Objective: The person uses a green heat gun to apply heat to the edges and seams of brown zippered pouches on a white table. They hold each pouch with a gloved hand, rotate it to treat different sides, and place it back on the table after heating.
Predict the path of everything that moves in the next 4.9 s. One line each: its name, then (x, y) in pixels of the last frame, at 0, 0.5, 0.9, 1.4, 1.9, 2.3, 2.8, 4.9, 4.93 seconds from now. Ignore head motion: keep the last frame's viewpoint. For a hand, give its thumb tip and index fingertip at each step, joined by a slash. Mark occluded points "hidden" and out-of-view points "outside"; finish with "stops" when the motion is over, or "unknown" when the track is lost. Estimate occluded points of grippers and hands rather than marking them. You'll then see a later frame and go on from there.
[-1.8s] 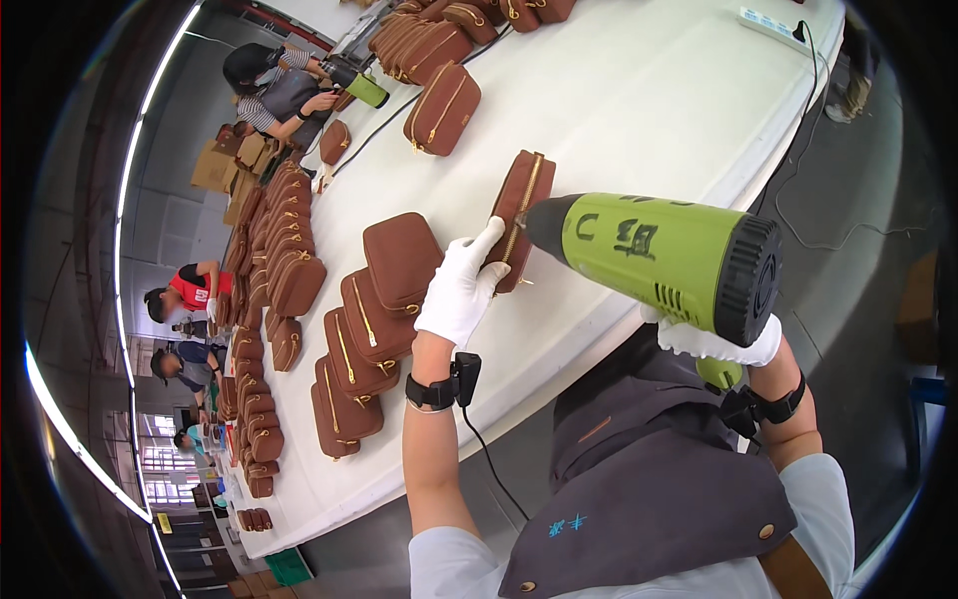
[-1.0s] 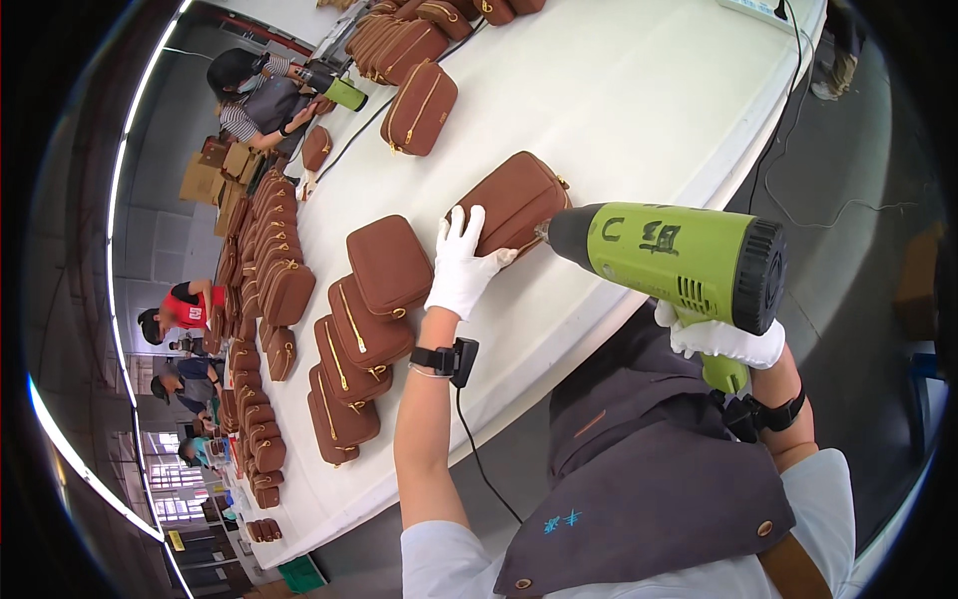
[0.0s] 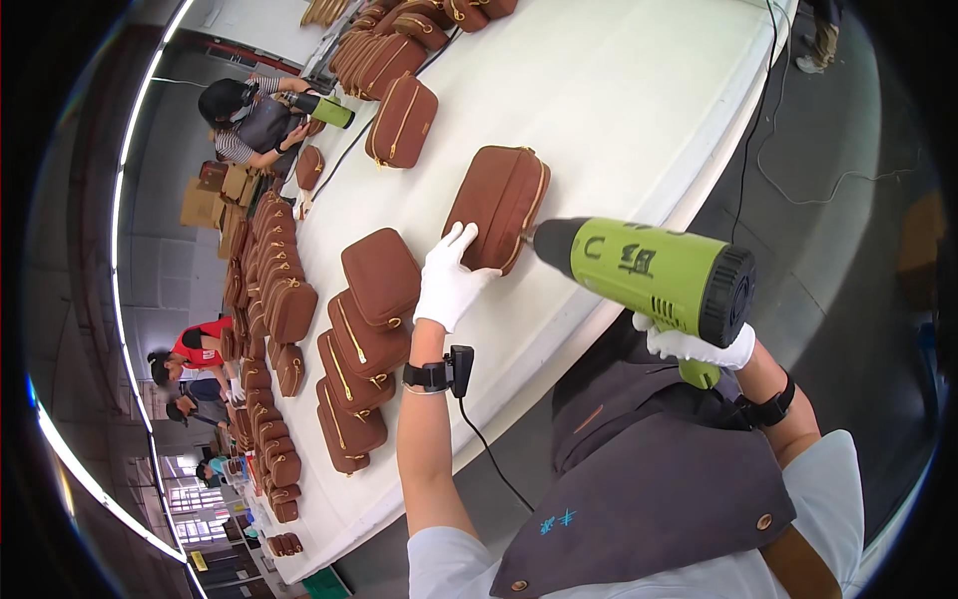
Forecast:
green heat gun: (647, 270) (675, 213) (688, 193) (694, 204) (681, 218) (648, 258) (647, 302) (667, 269) (666, 268)
brown zippered pouch: (497, 207) (495, 210) (489, 207) (497, 213) (486, 220) (494, 226) (496, 237) (491, 211) (491, 210)
left hand: (492, 271)/(468, 232) (478, 215)/(458, 239) (542, 173)/(511, 151) (534, 184)/(528, 154) (476, 206)/(462, 195) (495, 281)/(484, 218) (492, 278)/(464, 238) (505, 245)/(456, 229) (510, 247)/(457, 229)
right hand: (662, 346)/(646, 306) (676, 289)/(667, 268) (682, 273)/(675, 251) (686, 279)/(680, 262) (680, 294)/(674, 276) (659, 331)/(650, 313) (667, 374)/(651, 344) (674, 340)/(659, 307) (673, 339)/(658, 307)

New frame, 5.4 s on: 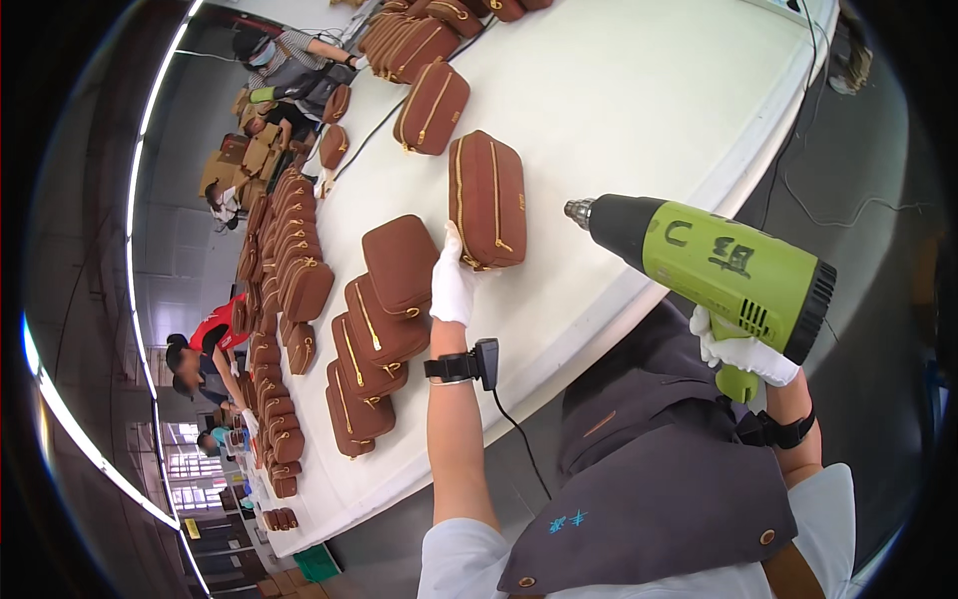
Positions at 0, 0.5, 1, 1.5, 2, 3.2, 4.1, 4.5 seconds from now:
green heat gun: (716, 261) (688, 269) (687, 277) (676, 305) (721, 291) (670, 295) (723, 276) (726, 289)
brown zippered pouch: (488, 199) (491, 188) (523, 248) (523, 254) (518, 259) (508, 263) (525, 274) (525, 282)
left hand: (445, 223)/(466, 220) (502, 220)/(448, 197) (459, 265)/(453, 244) (456, 272)/(452, 252) (453, 277)/(453, 261) (445, 284)/(448, 263) (567, 223)/(541, 214) (565, 234)/(543, 218)
right hand: (717, 349)/(704, 299) (700, 359)/(689, 300) (700, 368)/(686, 321) (688, 391)/(674, 343) (725, 378)/(708, 338) (697, 378)/(674, 351) (733, 363)/(723, 309) (732, 371)/(726, 319)

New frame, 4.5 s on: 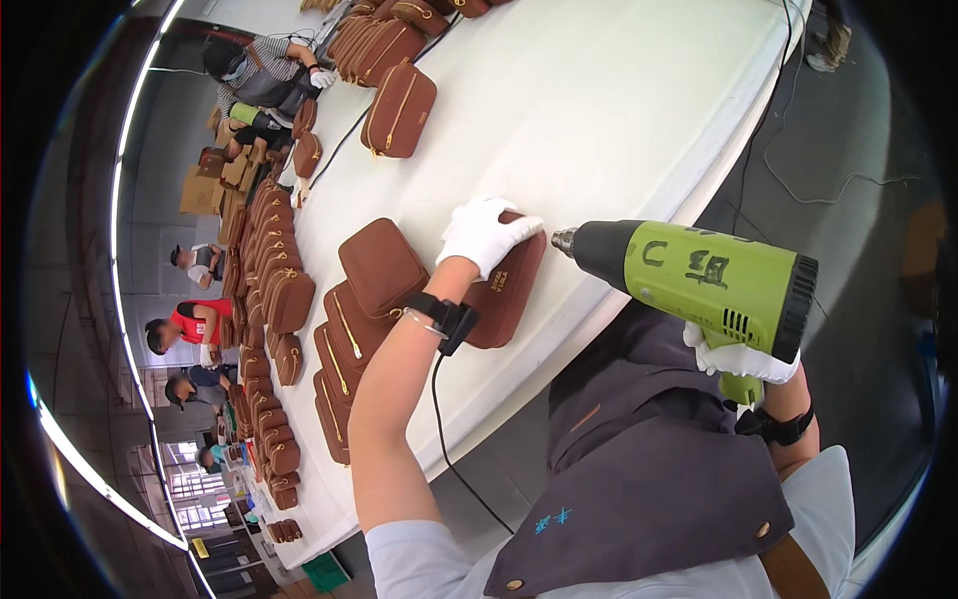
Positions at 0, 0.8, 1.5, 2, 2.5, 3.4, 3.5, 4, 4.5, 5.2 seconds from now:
green heat gun: (698, 277) (700, 292) (690, 301) (692, 316) (693, 304) (631, 284) (632, 301) (676, 260) (664, 251) (661, 120)
brown zippered pouch: (498, 280) (499, 298) (505, 302) (499, 301) (499, 301) (429, 274) (422, 271) (441, 241) (427, 236) (427, 236)
left hand: (535, 230)/(513, 215) (538, 283)/(516, 224) (535, 244)/(515, 233) (501, 289)/(473, 242) (505, 304)/(460, 269) (443, 317)/(383, 303) (426, 307)/(383, 298) (433, 287)/(454, 269) (493, 286)/(512, 268) (406, 145)/(363, 136)
right hand: (708, 360)/(699, 308) (713, 374)/(705, 318) (702, 380)/(691, 334) (711, 392)/(699, 355) (711, 383)/(701, 337) (654, 373)/(631, 323) (661, 384)/(637, 335) (706, 360)/(673, 294) (700, 346)/(666, 281) (677, 189)/(655, 155)

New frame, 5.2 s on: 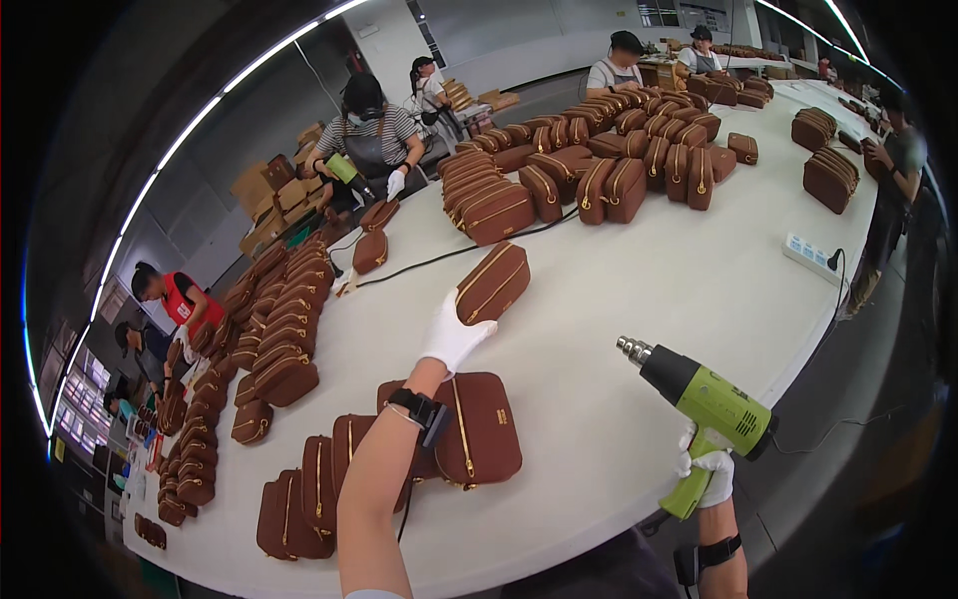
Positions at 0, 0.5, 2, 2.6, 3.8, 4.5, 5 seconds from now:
green heat gun: (711, 401) (731, 429) (706, 541) (706, 527) (681, 537) (639, 556) (764, 468)
brown zippered pouch: (493, 285) (538, 310) (615, 387) (614, 392) (613, 400) (607, 402) (601, 405)
left hand: (490, 326)/(452, 290) (533, 329)/(509, 322) (555, 451)/(556, 438) (593, 437)/(571, 415) (588, 441)/(556, 411) (559, 438)/(550, 410) (565, 438)/(551, 411)
right hand: (700, 462)/(693, 427) (712, 501)/(711, 460) (681, 598)/(698, 551) (685, 586)/(690, 548) (667, 597)/(674, 553) outside/(641, 578) (729, 538)/(736, 502)

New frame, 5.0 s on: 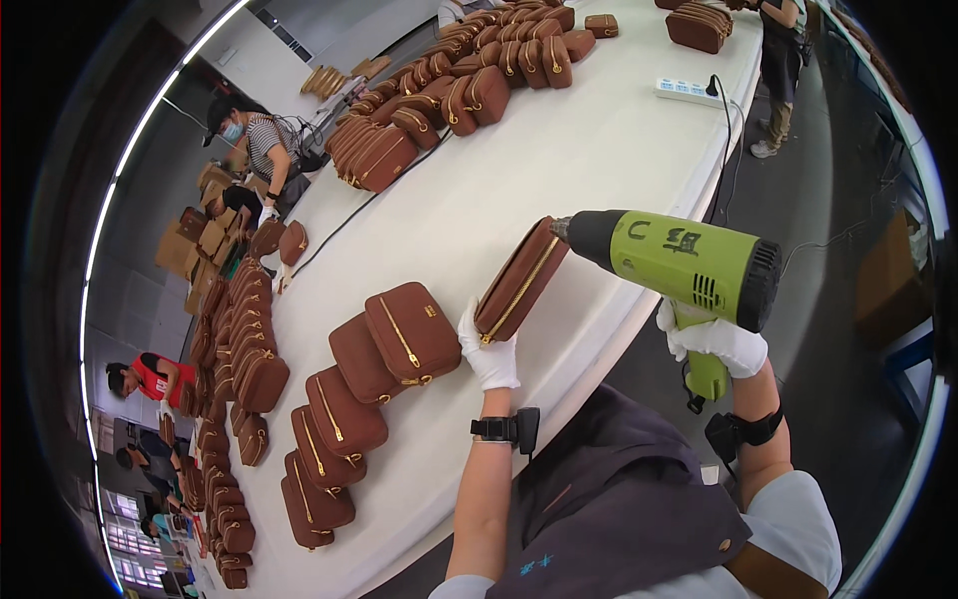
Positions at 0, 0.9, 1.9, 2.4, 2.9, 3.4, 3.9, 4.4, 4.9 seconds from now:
green heat gun: (677, 259) (683, 293) (593, 335) (637, 317) (669, 308) (664, 365) (704, 358) (693, 356) (694, 356)
brown zippered pouch: (522, 279) (522, 316) (540, 303) (552, 296) (551, 297) (551, 297) (557, 294) stops
left hand: (501, 319)/(477, 298) (479, 347)/(489, 351) (523, 378)/(510, 359) (518, 344)/(508, 328) (504, 325)/(512, 314) (516, 345)/(517, 334) (537, 331)/(536, 340) (555, 334)/(538, 319) (503, 318)/(510, 316)
right hand: (678, 339)/(666, 302) (685, 378)/(674, 335) (625, 403)/(606, 365) (667, 398)/(642, 339) (692, 399)/(673, 341) (683, 439)/(669, 392) (716, 431)/(704, 388) (713, 444)/(703, 367) (708, 430)/(703, 377)

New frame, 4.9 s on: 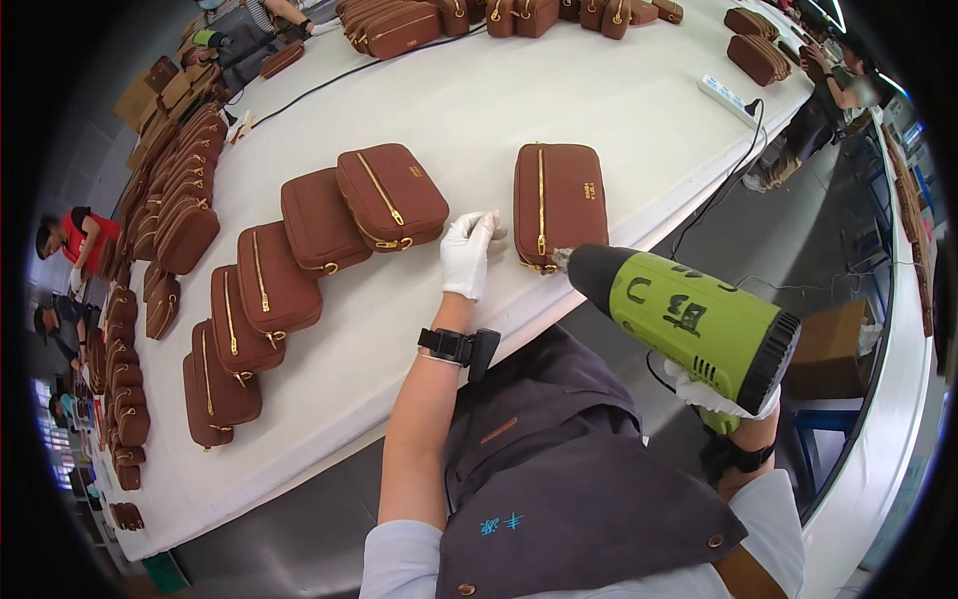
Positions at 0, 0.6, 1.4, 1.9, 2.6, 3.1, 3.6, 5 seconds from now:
green heat gun: (684, 314) (654, 313) (686, 330) (722, 304) (738, 287) (734, 310) (717, 312) (687, 304)
brown zippered pouch: (560, 205) (560, 205) (560, 205) (560, 205) (558, 207) (525, 207) (518, 207) (505, 228)
left hand: (490, 215)/(496, 215) (491, 220)/(495, 218) (488, 232)/(492, 228) (482, 226)/(486, 225) (598, 239)/(610, 214) (560, 227)/(563, 219) (557, 182)/(562, 165) (471, 281)/(467, 256)
right hand: (677, 391)/(688, 337) (668, 394)/(663, 354) (686, 403)/(689, 360) (721, 381)/(727, 324) (734, 353)/(738, 303) (732, 379)/(742, 323) (714, 386)/(720, 334) (684, 384)/(694, 324)

